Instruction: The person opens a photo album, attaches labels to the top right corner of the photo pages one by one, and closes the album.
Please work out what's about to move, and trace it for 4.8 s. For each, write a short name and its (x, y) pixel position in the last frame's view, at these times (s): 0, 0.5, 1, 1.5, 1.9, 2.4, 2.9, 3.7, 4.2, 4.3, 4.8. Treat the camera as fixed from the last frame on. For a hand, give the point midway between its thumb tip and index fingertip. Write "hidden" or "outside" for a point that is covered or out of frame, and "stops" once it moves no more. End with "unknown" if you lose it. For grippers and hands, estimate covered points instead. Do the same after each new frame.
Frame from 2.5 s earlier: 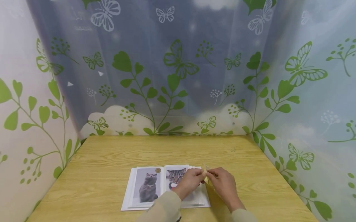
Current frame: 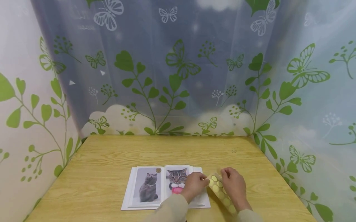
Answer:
sheet of round gold stickers: (221, 191) (228, 193) stops
round gold sticker: (219, 172) (215, 172) (209, 172) (204, 170) (199, 169) (193, 166) (191, 165) (187, 168) (186, 169) (186, 169) hidden
left hand: (207, 177) (199, 175) (187, 175) (181, 183) (182, 186) stops
right hand: (220, 168) (216, 168) (211, 169) (205, 168) (200, 166) (194, 163) (191, 161) (186, 164) (185, 167) stops

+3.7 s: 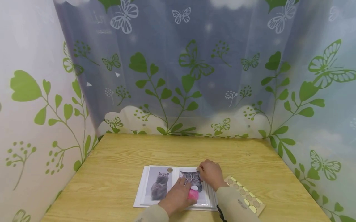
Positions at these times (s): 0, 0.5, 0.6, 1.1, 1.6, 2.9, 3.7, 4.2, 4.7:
right hand: (198, 166) (196, 168) (196, 168) (196, 170) stops

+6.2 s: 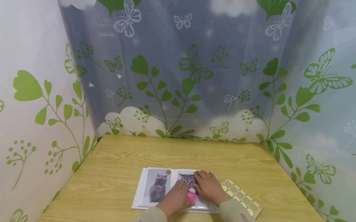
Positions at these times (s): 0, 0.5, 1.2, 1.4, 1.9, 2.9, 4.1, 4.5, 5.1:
left hand: (191, 190) (191, 190) (190, 190) (189, 186) (170, 176) (152, 181) (150, 183) (148, 180) (146, 179)
right hand: (193, 175) (195, 175) (202, 173) (206, 172) (205, 176) (201, 183) (208, 184) stops

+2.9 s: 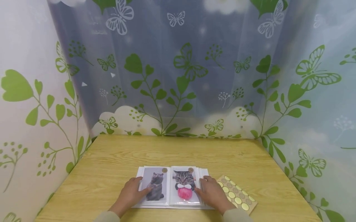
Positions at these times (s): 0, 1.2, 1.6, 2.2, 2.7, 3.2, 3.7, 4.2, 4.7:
white photo album: (171, 187) (171, 187) (171, 187) (171, 187) (171, 187) (171, 185) (173, 184) (177, 184) (184, 185)
left hand: (148, 179) (146, 181) (145, 178) (142, 178) (140, 176) (144, 172) (151, 164) (166, 160) (183, 162)

